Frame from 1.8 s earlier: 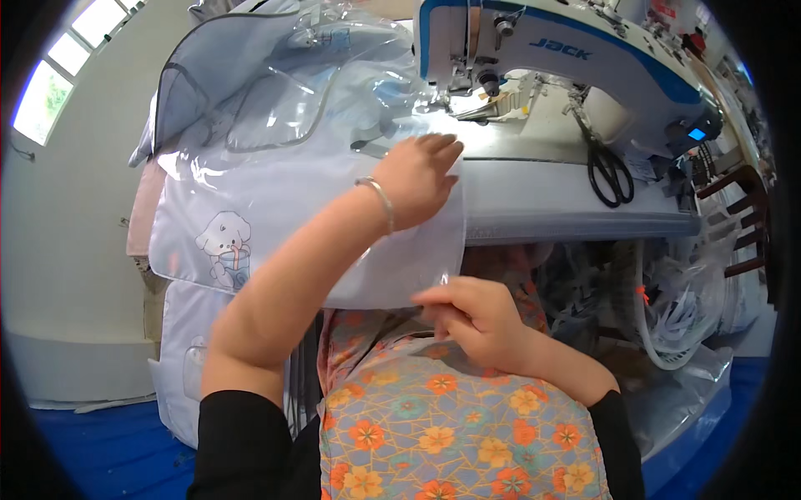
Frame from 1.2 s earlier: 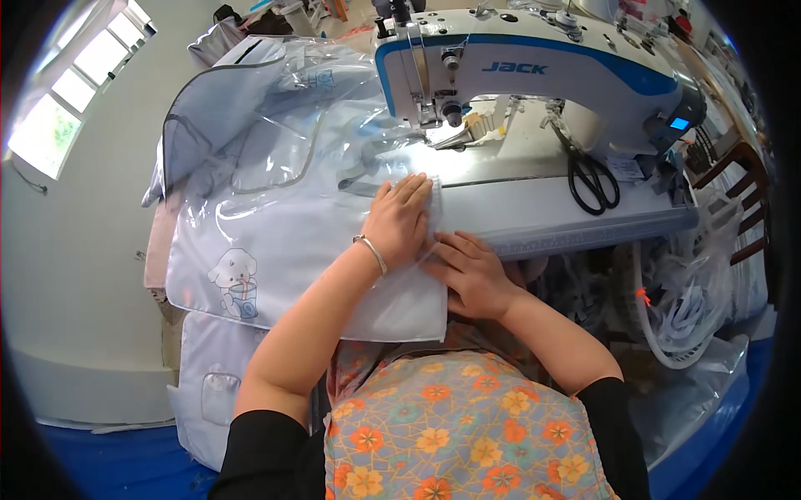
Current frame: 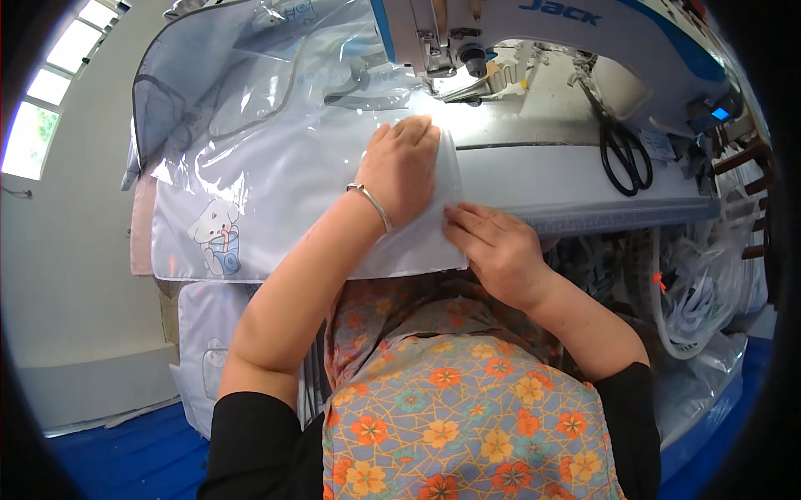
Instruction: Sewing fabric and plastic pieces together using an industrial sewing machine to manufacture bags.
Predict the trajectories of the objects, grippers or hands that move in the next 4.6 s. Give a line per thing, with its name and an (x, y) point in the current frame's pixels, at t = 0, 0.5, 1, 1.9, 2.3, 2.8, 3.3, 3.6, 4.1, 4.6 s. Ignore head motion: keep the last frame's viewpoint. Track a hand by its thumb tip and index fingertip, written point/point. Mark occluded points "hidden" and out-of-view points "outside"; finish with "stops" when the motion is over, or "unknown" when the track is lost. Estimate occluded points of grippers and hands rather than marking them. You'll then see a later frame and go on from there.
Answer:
lavender cartoon-print fabric cover with clear plastic panels: (288, 147) (298, 151) (291, 143) (285, 87) (306, 93) (286, 100) (268, 97) (276, 88) (270, 137) (261, 223)
left hand: (427, 162)/(439, 130) (434, 165)/(446, 131) (436, 166)/(444, 138) (407, 160)/(422, 147) (429, 159)/(441, 148) (422, 164)/(437, 146) (395, 135)/(412, 115) (221, 186)/(235, 151) (223, 299)/(227, 298) (478, 263)/(463, 248)
right hand: (469, 244)/(454, 230) (469, 239)/(459, 234) (470, 237)/(450, 227) (446, 196)/(440, 188) (473, 175)/(462, 160) (470, 156)/(450, 141) (459, 153)/(441, 132) (461, 152)/(445, 135) (428, 195)/(402, 167) (436, 300)/(418, 288)

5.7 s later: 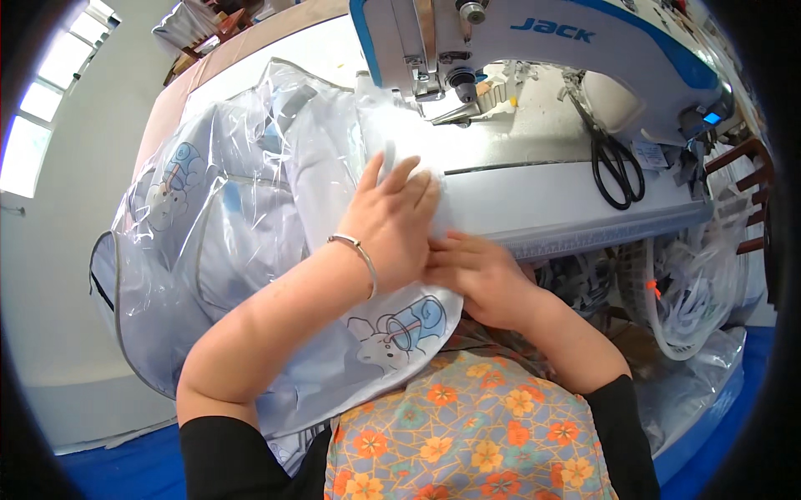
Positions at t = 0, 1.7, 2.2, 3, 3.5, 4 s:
lavender cartoon-print fabric cover with clear plastic panels: (269, 237) (264, 231) (251, 218) (253, 205) (245, 194) (231, 165)
left hand: (418, 220)/(431, 167) (68, 292)/(72, 294) unknown
right hand: (446, 291)/(424, 282) (439, 312)/(424, 308) (434, 275)/(420, 269) (444, 256)/(419, 236) (461, 248)/(436, 230) (439, 195)/(421, 180)

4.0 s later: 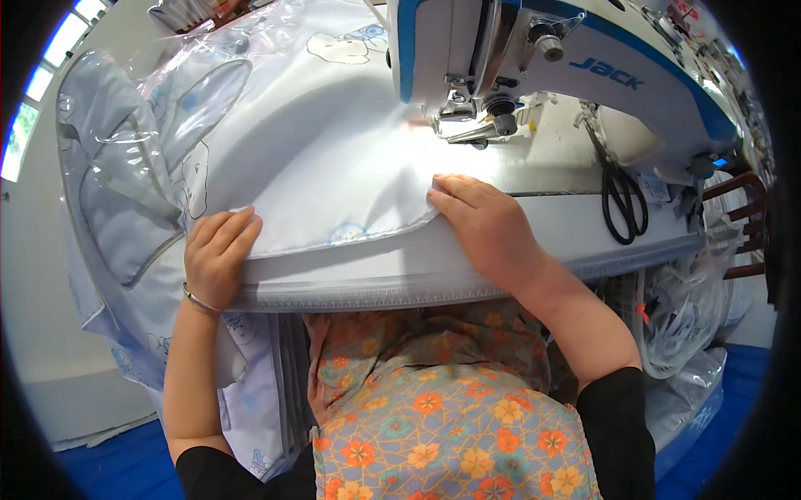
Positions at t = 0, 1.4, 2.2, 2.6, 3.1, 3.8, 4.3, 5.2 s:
lavender cartoon-print fabric cover with clear plastic panels: (232, 156) (239, 208) (217, 263) (240, 331) (253, 272) (271, 194) (274, 210) (265, 292)
short grey strap with black buckle: hidden hidden hidden hidden hidden hidden (699, 209) (512, 248)
left hand: (243, 239)/(253, 216) (432, 262)/(444, 233) (183, 286)/(183, 260) (300, 262)/(313, 222) (437, 207)/(436, 163) (400, 159)/(410, 130) (405, 168)/(420, 146) (495, 223)/(499, 230)
right hand: (453, 211)/(436, 193) (459, 195)/(440, 167) (346, 337)/(326, 316) (420, 392)/(398, 390) (433, 367)/(422, 367) (518, 299)/(509, 285) (686, 194)/(690, 189) (512, 255)/(517, 247)

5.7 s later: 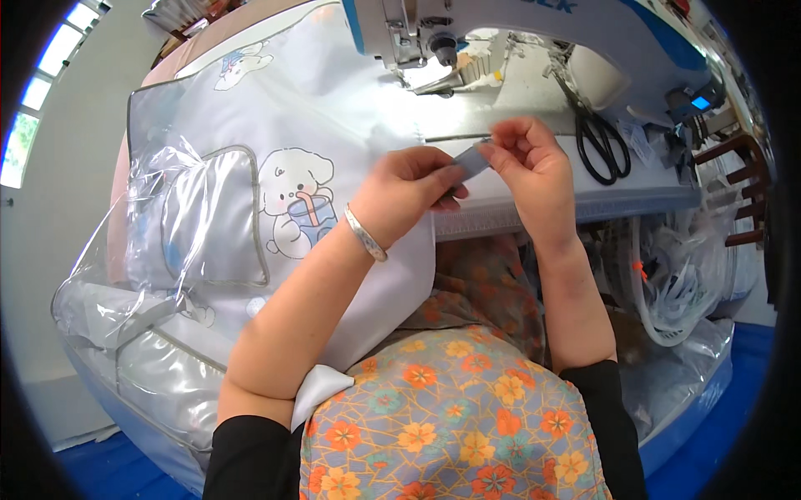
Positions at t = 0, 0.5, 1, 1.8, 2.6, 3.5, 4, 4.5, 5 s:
lavender cartoon-print fabric cover with clear plastic panels: (244, 244) (243, 227) (250, 228) (247, 278) (269, 266) (256, 262) (183, 292) (239, 154) (250, 209)
short grey strap with black buckle: (464, 167) (402, 125) (359, 100) (356, 91) (356, 91) (356, 91) (356, 91) hidden hidden
left hand: (452, 158)/(458, 173) (398, 118)/(407, 102) (403, 134)/(412, 115) (287, 164)/(287, 123) (189, 400)/(198, 388) (115, 415)/(106, 402) unknown
right hand: (483, 149)/(486, 145) (421, 109)/(439, 116) (435, 122)/(424, 112) (449, 263)/(409, 244) (431, 287)/(413, 283) (429, 270)/(415, 269) (411, 198)/(388, 197) (412, 155)/(393, 148) (350, 274)/(324, 267)

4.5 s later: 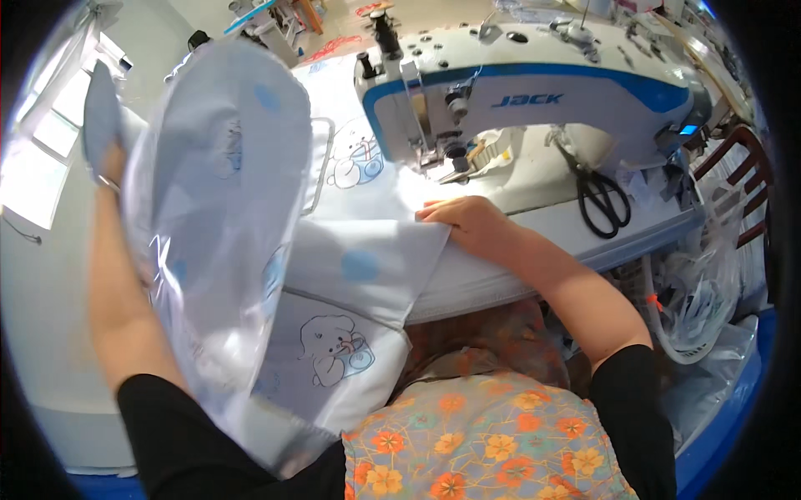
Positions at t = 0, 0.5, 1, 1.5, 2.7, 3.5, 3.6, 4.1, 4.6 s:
lavender cartoon-print fabric cover with clear plastic panels: (275, 244) (285, 292) (303, 290) (294, 275) (286, 254) (316, 285) (319, 285) (324, 268) (328, 260)
left hand: (84, 122)/(85, 122) (175, 261)/(187, 278) (178, 295)/(178, 295) (151, 218)/(158, 223) (294, 215)/(297, 200) (405, 253)/(388, 216) (402, 242)/(386, 209) (305, 210)/(311, 199) (357, 206)/(358, 188)
right hand: (429, 236)/(412, 231) (389, 342)/(367, 339) (439, 323)/(421, 321) (438, 260)/(419, 261) (438, 221)/(420, 213) (447, 220)/(430, 214) (449, 216)/(436, 211) (452, 230)/(446, 224) (444, 240)/(436, 233)

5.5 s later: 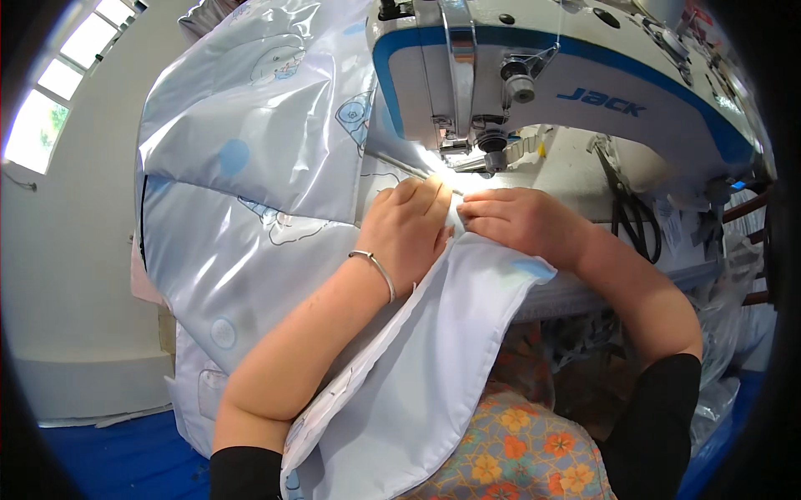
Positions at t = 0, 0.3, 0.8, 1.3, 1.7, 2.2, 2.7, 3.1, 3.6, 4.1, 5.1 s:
lavender cartoon-print fabric cover with clear plastic panels: (313, 231) (317, 222) (318, 214) (325, 215) (299, 192) (304, 195) (291, 188) (295, 167) (299, 144) (294, 171) (298, 142)
left hand: (445, 227)/(450, 189) (442, 210)/(441, 184) (430, 201)/(436, 175) (254, 294)/(229, 260) (213, 293)/(207, 281) (450, 397)/(431, 315) (328, 292)/(361, 264) (319, 266)/(351, 241) (342, 236)/(357, 216) (363, 252)/(370, 227) (198, 143)/(203, 145)
right hand: (490, 235)/(473, 226) (489, 221)/(467, 211) (480, 223)/(456, 196) (467, 225)/(447, 189) (468, 222)/(448, 199) (475, 236)/(441, 213) (472, 233)/(448, 219) (468, 234)/(445, 217) (467, 223)/(440, 203) (457, 223)/(434, 199) (404, 334)/(386, 322)

